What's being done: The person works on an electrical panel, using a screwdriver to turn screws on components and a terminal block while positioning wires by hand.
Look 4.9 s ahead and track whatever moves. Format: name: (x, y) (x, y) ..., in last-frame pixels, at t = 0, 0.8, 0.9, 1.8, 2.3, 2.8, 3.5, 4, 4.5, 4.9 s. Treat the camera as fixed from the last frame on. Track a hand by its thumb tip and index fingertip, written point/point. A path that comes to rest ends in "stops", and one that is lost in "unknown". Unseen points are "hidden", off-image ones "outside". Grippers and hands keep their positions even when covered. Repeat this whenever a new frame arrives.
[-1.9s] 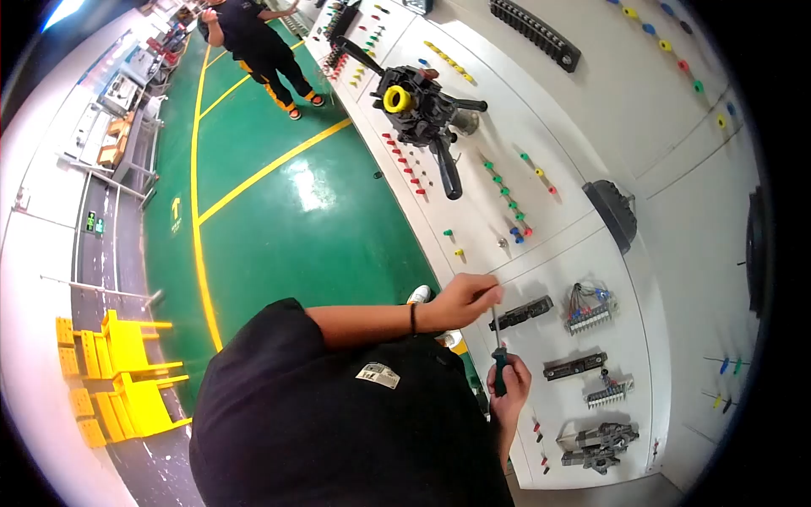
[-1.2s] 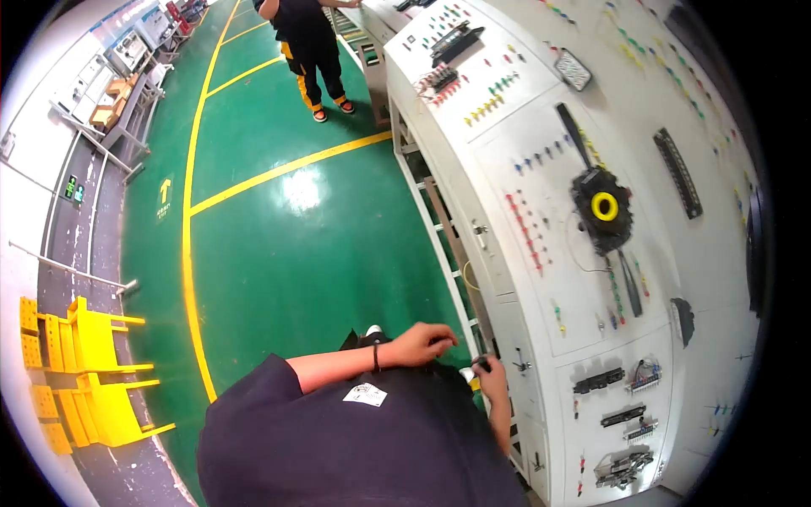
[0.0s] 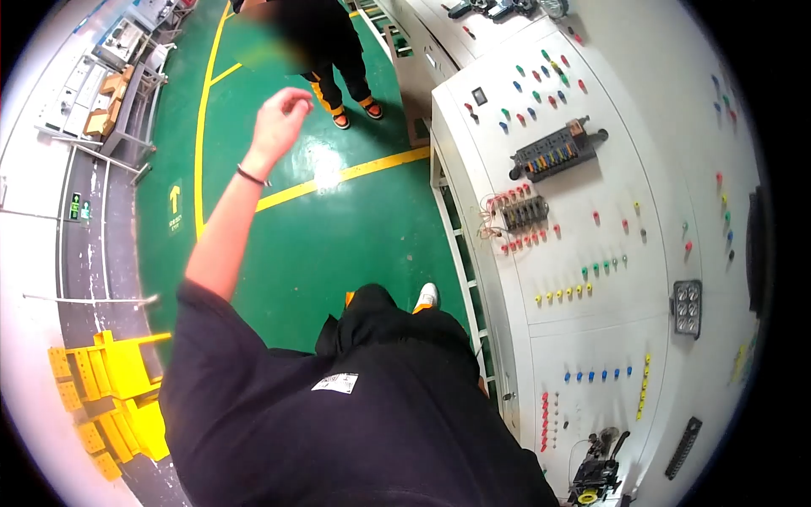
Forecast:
green-handled screwdriver: hidden (451, 255) (449, 252) (452, 232) (435, 174) (449, 229) (465, 150) (473, 131) (474, 130) (468, 133)
red-handled screwdriver: hidden hidden hidden outside (350, 1) (372, 8) (437, 66) (457, 90) (457, 91) (447, 78)
left hand: (303, 102)/(310, 97) outside outside outside outside outside (427, 19)/(441, 18) (466, 70)/(478, 78) (467, 72)/(472, 84) (453, 48)/(463, 69)
right hand: (476, 357)/(473, 358) (444, 251)/(439, 251) (443, 249)/(440, 249) (438, 238)/(439, 242) (425, 171)/(424, 175) (438, 225)/(439, 229) (446, 131)/(445, 122) (455, 109)/(441, 117) (456, 109)/(440, 112) (452, 116)/(433, 113)

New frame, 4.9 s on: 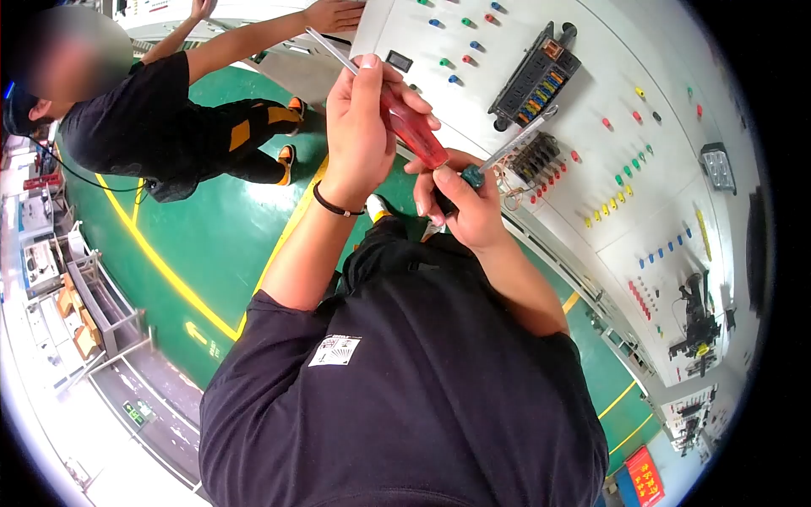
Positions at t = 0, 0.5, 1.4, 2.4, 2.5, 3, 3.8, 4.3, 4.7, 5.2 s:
green-handled screwdriver: (475, 175) (475, 162) (459, 211) (449, 216) (448, 217) (475, 242) (374, 240) (334, 169) (307, 79) (271, 39)
red-handled screwdriver: (390, 108) (386, 90) (270, 88) (202, 77) (203, 77) (216, 71) (201, 61) hidden hidden hidden
left hand: (364, 59)/(398, 78) (364, 64)/(416, 76) (280, 82)/(289, 86) (192, 76)/(211, 61) (192, 78)/(212, 63) (211, 63)/(223, 55) (194, 43)/(203, 41) (196, 37)/(204, 33) (214, 69)/(221, 56) (220, 59)/(228, 53)
right hand: (442, 166)/(409, 170) (440, 151)/(417, 158) (438, 210)/(433, 219) (441, 194)/(435, 203) (440, 196)/(434, 205) (468, 223)/(462, 231) (363, 235)/(360, 236) (324, 186)/(318, 172) (295, 93)/(292, 82) (260, 45)/(266, 43)

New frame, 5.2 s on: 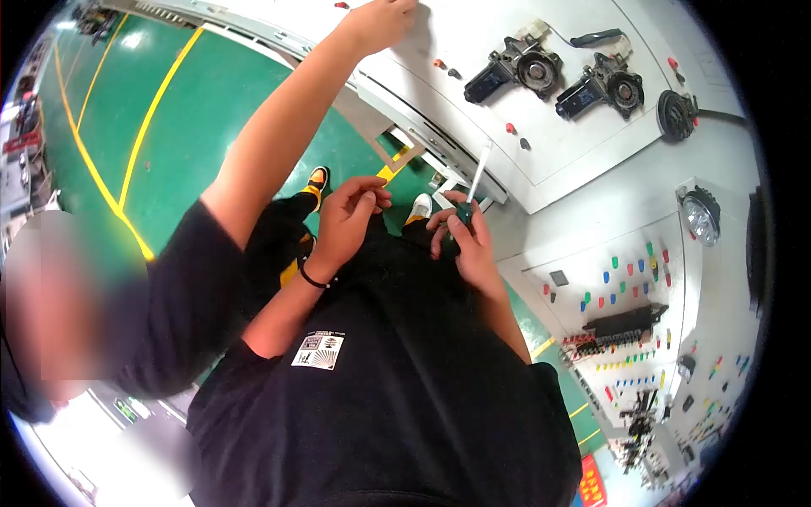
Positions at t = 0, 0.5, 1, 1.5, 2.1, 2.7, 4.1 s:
green-handled screwdriver: (465, 209) (398, 129) (412, 84) (405, 33) (391, 21) (388, 17) (399, 4)
left hand: (371, 193)/(383, 183) (301, 164)/(310, 157) (400, 27)/(417, 41) (406, 6)/(424, 16) outside/(415, 11) outside/(414, 6) outside
right hand: (452, 217)/(446, 195) (393, 138)/(387, 124) (400, 123)/(406, 105) (391, 44)/(386, 57) (369, 32)/(365, 43) (376, 19)/(367, 41) (385, 12)/outside

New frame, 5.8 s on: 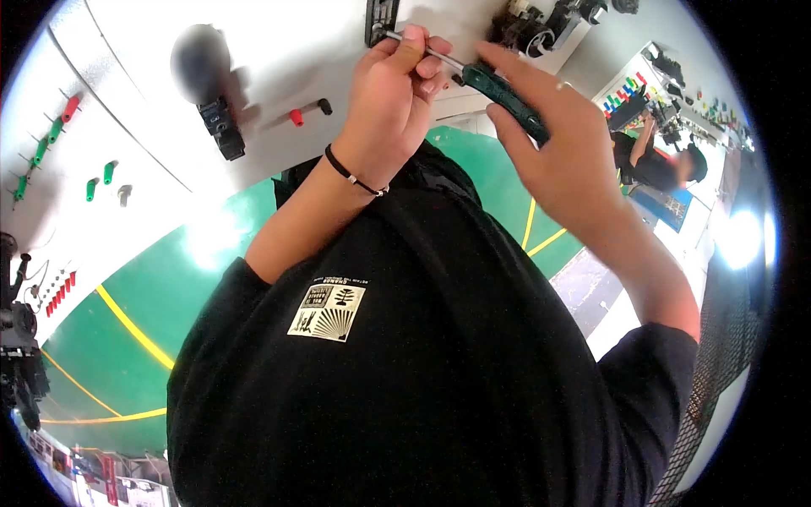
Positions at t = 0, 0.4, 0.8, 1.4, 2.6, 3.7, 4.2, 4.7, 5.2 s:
green-handled screwdriver: (470, 75) (458, 78) (466, 77) (491, 176) (546, 243) (587, 206) (601, 216) (655, 238) (601, 167)
left hand: (411, 27)/(425, 38) (406, 25)/(422, 40) (398, 30)/(411, 36) (420, 99)/(427, 99) (404, 35)/(374, 16) (607, 159)/(616, 150) (615, 141)/(621, 132) (600, 129)/(613, 118) (603, 142)/(620, 130)
right hand: (498, 104)/(481, 61) (491, 100)/(474, 72) (496, 117)/(461, 78) (517, 183)/(496, 185) (549, 250)/(543, 241) (591, 212)/(587, 210) (603, 218)/(600, 217) (651, 229)/(653, 230) (602, 179)/(602, 173)

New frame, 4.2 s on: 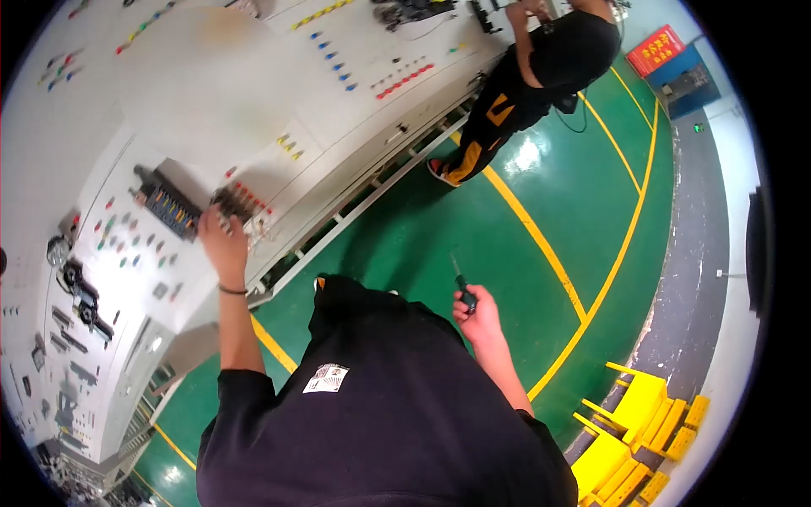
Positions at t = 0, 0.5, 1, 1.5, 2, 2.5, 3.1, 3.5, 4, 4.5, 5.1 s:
green-handled screwdriver: (461, 283) (611, 210) (392, 207) (399, 180) (404, 203) (394, 197) (404, 206) (430, 231) (492, 214) (530, 205) (539, 178)
left hand: (235, 219)/(219, 205) (263, 205)/(234, 187) (254, 227)/(232, 195) (257, 247)/(242, 248) (255, 255)/(247, 249) (203, 238)/(181, 230) (266, 151)/(265, 134) (354, 143)/(360, 137) (461, 155)/(467, 154) (432, 61)/(437, 49) (450, 22)/(455, 3)
right hand: (469, 284)/(466, 285) (574, 205)/(588, 198) (407, 224)/(406, 213) (412, 190)/(406, 180) (420, 208)/(408, 197) (409, 203)/(404, 192) (416, 219)/(417, 211) (436, 244)/(444, 244) (497, 223)/(500, 229) (536, 212)/(538, 218) (546, 184)/(545, 189)

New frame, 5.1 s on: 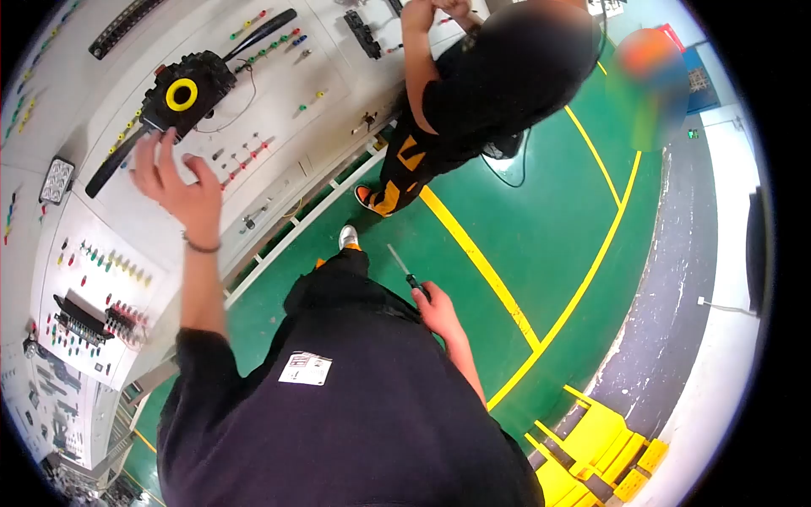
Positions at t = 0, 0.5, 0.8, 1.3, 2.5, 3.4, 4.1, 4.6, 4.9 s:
green-handled screwdriver: (411, 279) (427, 177) (428, 124) (463, 134) (426, 16) (421, 29) (426, 47) (417, 47) (417, 51)
left hand: (182, 157)/(172, 129) (341, 130)/(347, 117) (335, 117)/(341, 108) (391, 104)/(393, 100) outside outside outside outside outside
right hand: (415, 292)/(420, 291) (426, 193)/(433, 191) (431, 137)/(437, 138) (474, 142)/(470, 143) (445, 6)/(438, 13) (440, 22)/(432, 25) (443, 38)/(438, 45) (432, 35)/(429, 46) (432, 40)/(429, 49)

